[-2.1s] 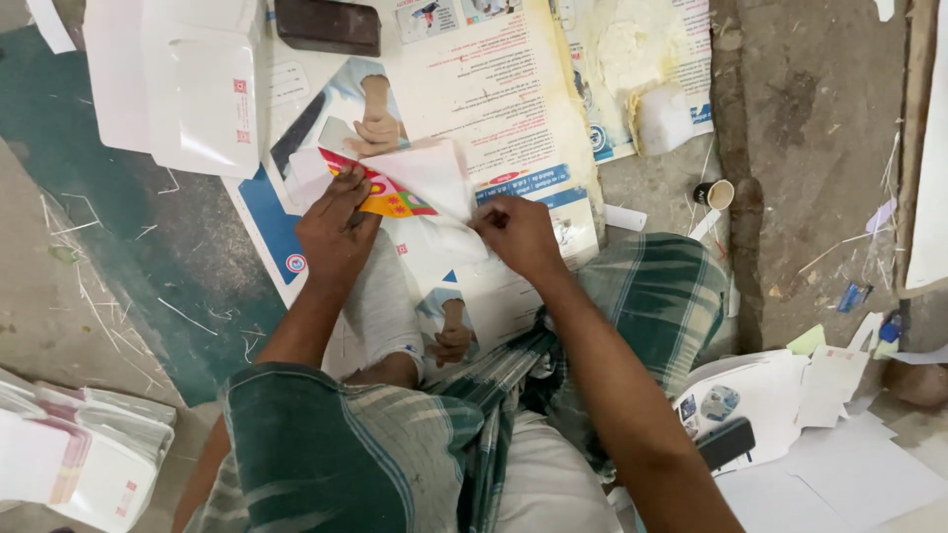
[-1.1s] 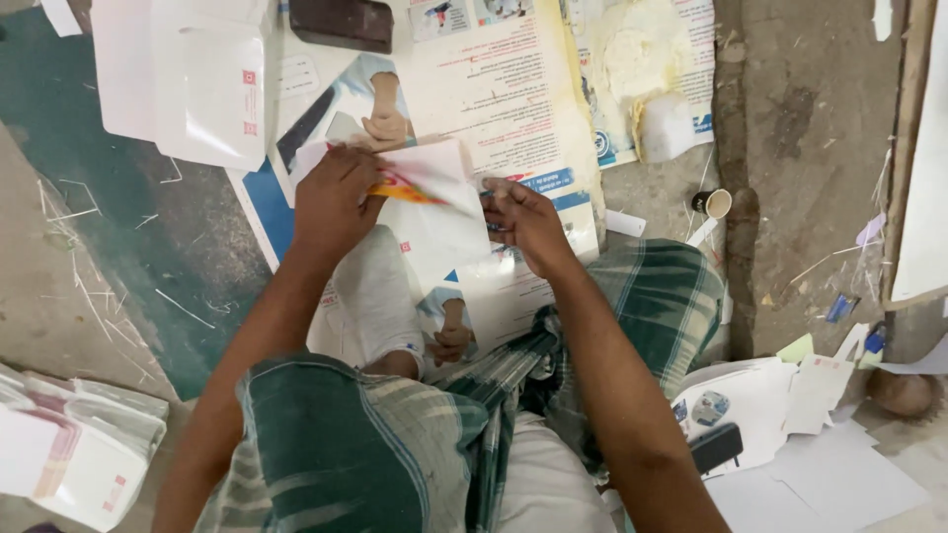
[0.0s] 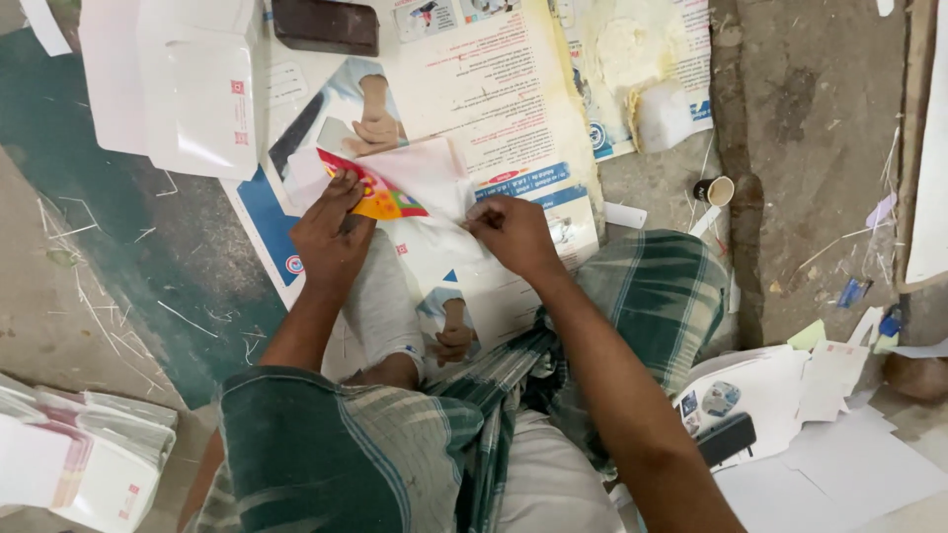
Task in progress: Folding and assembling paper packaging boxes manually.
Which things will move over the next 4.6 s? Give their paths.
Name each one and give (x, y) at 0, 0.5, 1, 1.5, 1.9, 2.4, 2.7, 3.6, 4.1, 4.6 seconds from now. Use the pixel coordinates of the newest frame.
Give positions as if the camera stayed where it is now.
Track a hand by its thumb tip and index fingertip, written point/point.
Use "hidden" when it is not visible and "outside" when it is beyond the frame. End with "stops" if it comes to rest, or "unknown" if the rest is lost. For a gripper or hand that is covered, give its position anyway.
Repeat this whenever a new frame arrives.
stack of white box blanks with colourful printed undersides: (412, 198) (414, 198) (413, 196) (414, 190) (415, 195) (413, 196) (410, 197) (413, 195) (408, 194) (450, 146)
left hand: (370, 209)/(360, 185) (373, 206)/(360, 184) (371, 206)/(357, 188) (371, 204)/(358, 185) (363, 206)/(356, 185) (374, 204)/(357, 189) (374, 203)/(356, 188) (374, 201)/(352, 185) (375, 199)/(353, 185) (404, 196)/(384, 177)
right hand: (474, 228)/(469, 212) (471, 212)/(466, 188) (470, 226)/(466, 214) (473, 206)/(471, 184) (469, 214)/(466, 197) (468, 217)/(456, 193) (471, 202)/(462, 184) (459, 224)/(467, 211) (474, 219)/(474, 186) (523, 182)/(513, 167)

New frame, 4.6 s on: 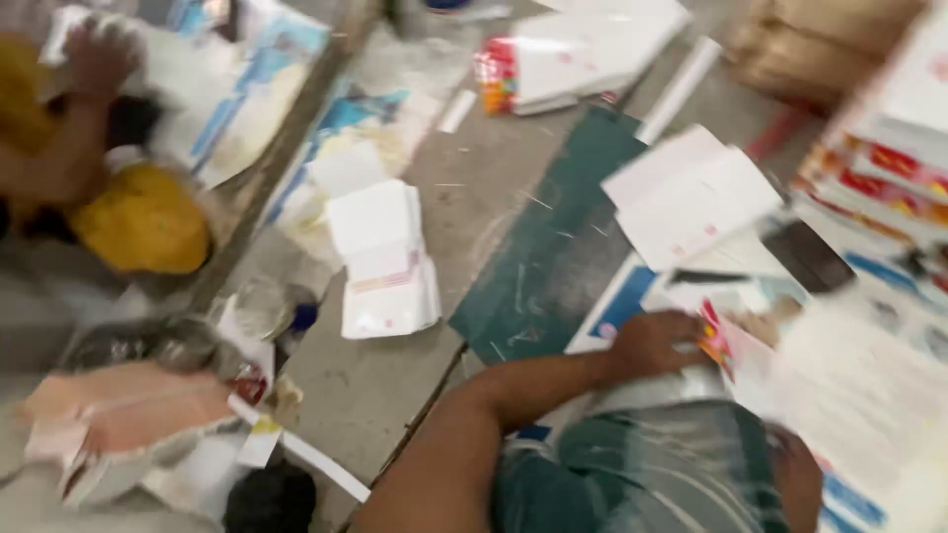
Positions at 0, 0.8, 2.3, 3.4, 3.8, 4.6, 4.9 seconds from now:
stack of white box blanks with colourful printed undersides: (748, 363) (750, 332) (698, 361) (709, 368) (705, 365) (705, 361) (714, 357)
left hand: (704, 364)/(703, 340) (703, 336)/(697, 307) (685, 344)/(683, 323) (693, 350)/(698, 330) (672, 350)/(679, 330) (665, 341)/(658, 328) (712, 350)/(730, 300)
right hand: (768, 444)/(769, 424) (793, 403)/(791, 395) (727, 415)/(732, 409) (744, 386)/(756, 376) (769, 395)/(754, 388) (727, 402)/(737, 410) (723, 405)/(737, 387)

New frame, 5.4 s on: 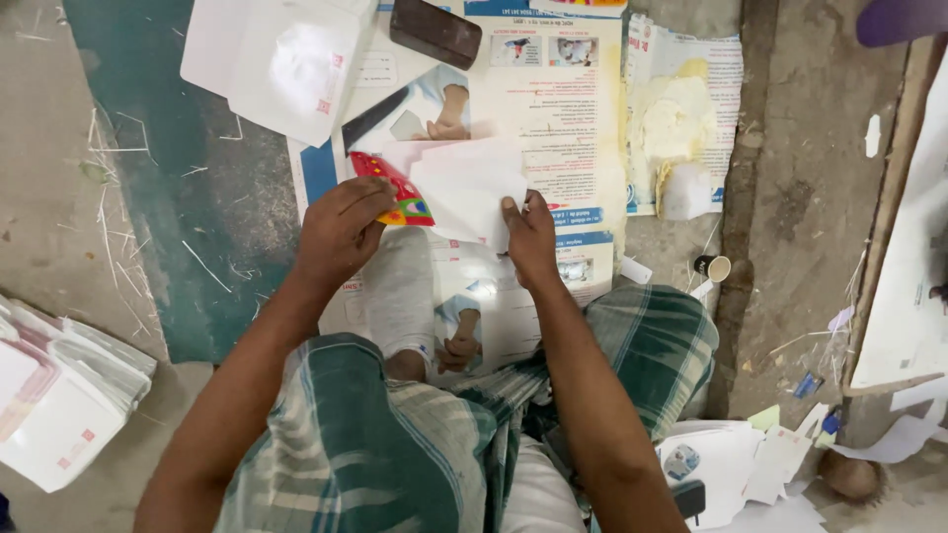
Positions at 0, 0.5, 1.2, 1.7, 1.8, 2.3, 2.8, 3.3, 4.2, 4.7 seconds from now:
stack of white box blanks with colourful printed undersides: (422, 212) (438, 221) (445, 216) (448, 208) (446, 207) (444, 206) (454, 204) stops
small batch of white box blanks: (468, 187) (412, 53) hidden hidden hidden hidden hidden hidden hidden hidden
left hand: (381, 213)/(387, 198) (393, 217)/(397, 202) (410, 192)/(409, 183) (426, 197)/(417, 177) (423, 197)/(412, 176) (422, 198)/(409, 181) (414, 199)/(404, 182) (416, 201)/(401, 185) (411, 202)/(394, 191) (411, 203)/(396, 193)
right hand: (506, 199)/(504, 194) (466, 90)/(461, 58) (498, 220)/(479, 220) (496, 219)/(477, 219) (496, 219)/(477, 221) (497, 219)/(479, 218) (480, 236)/(491, 221) (495, 222)/(496, 194) (476, 235)/(482, 223) (495, 228)/(491, 203)

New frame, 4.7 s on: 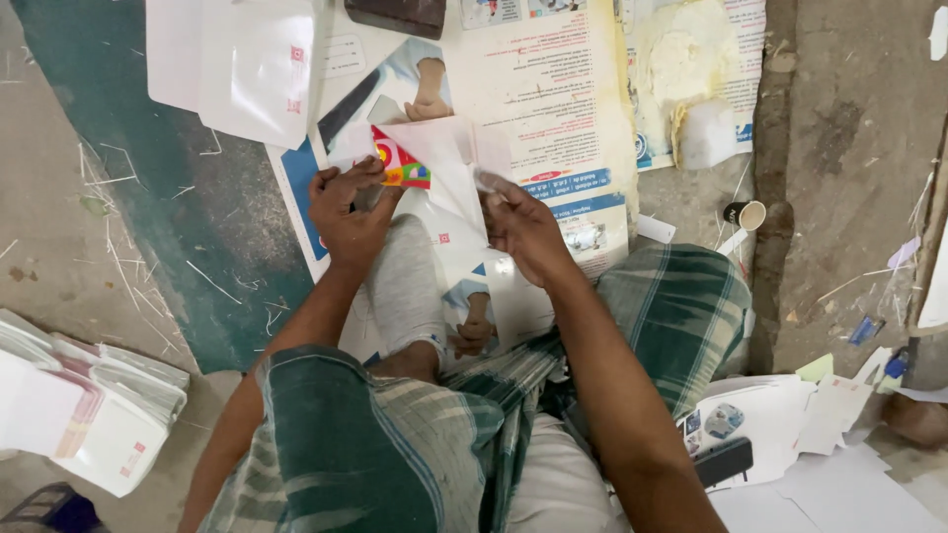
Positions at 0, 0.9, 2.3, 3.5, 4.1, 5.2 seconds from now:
stack of white box blanks with colourful printed undersides: (443, 185) (442, 185) (438, 173) (494, 218) (494, 218) hidden
stack of white box blanks with red QR marks: (234, 58) (234, 58) (234, 58) (280, 55) (285, 72) (518, 211)
left hand: (398, 191)/(380, 183) (397, 186)/(378, 185) (472, 212)/(475, 167) (273, 92)/(243, 52) (235, 109)/(191, 76) (465, 202)/(460, 167)
right hand: (489, 205)/(483, 179) (475, 217)/(465, 195) (503, 242)/(500, 218) (342, 124)/(384, 80) (329, 99)/(351, 99) (546, 189)/(549, 180)

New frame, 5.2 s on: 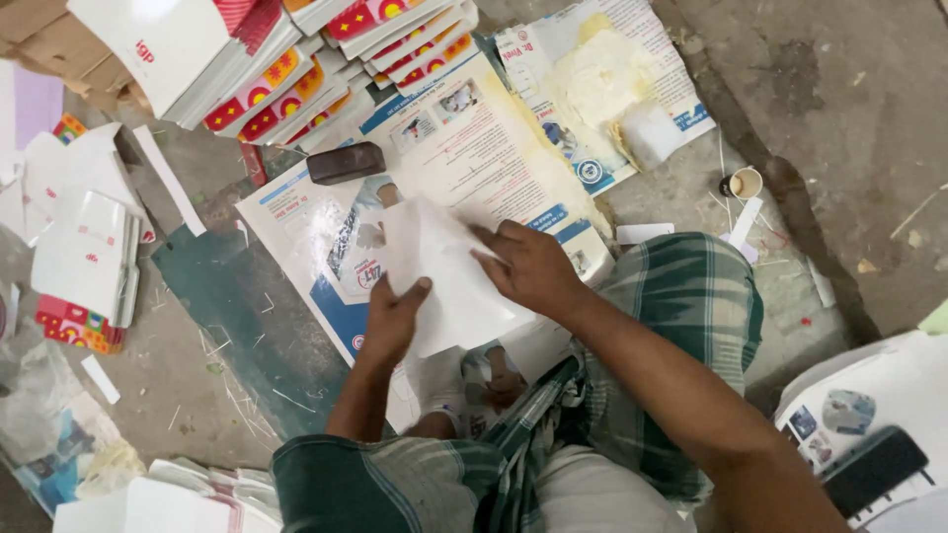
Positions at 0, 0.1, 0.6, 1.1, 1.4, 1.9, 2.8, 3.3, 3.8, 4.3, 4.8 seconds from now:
stack of white box blanks with red QR marks: (452, 274) (445, 264) (403, 248) (464, 279) (455, 264) (416, 268) (426, 263) stops
left hand: (425, 279)/(416, 254) (415, 285)/(419, 267) (370, 265)/(350, 218) (408, 256)/(422, 231) (397, 264)/(415, 242) (403, 291)/(399, 268) (405, 283)/(390, 270) stops
right hand: (480, 246)/(490, 237) (487, 240)/(485, 230) (438, 243)/(448, 208) (483, 314)/(504, 351) (505, 252)/(506, 258) (490, 250)/(490, 267) (509, 258)/(505, 258) (499, 261)/(493, 244) (498, 275)/(500, 263) (496, 254)/(488, 238) (495, 273)/(492, 261)

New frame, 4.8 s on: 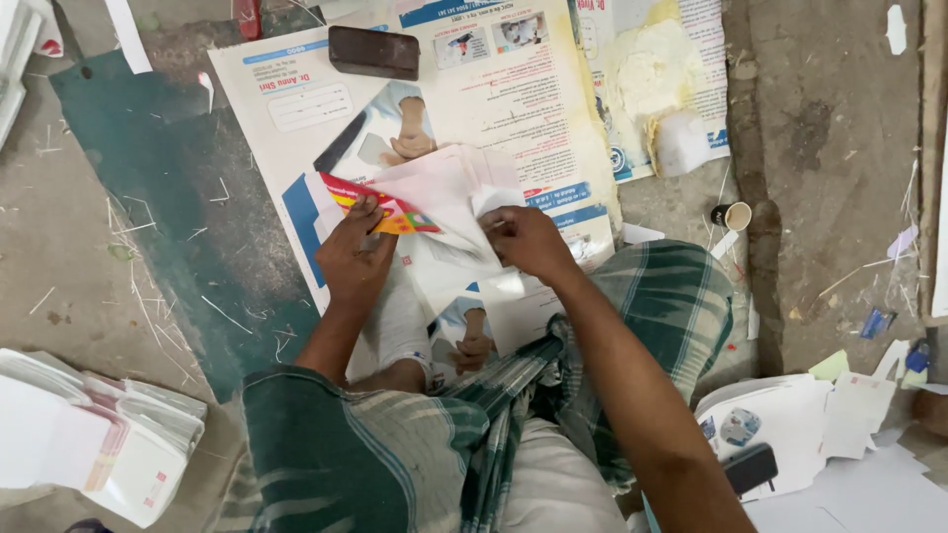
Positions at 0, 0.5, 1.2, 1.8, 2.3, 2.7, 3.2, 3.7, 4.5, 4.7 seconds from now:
right hand: (487, 238)/(486, 224) (499, 215)/(487, 201) (492, 252)/(489, 240) (496, 226)/(485, 207) (474, 229)/(482, 214) (491, 227)/(485, 215) (487, 216)/(480, 204) (476, 234)/(482, 220) (485, 230)/(482, 198) (482, 237)/(479, 226)

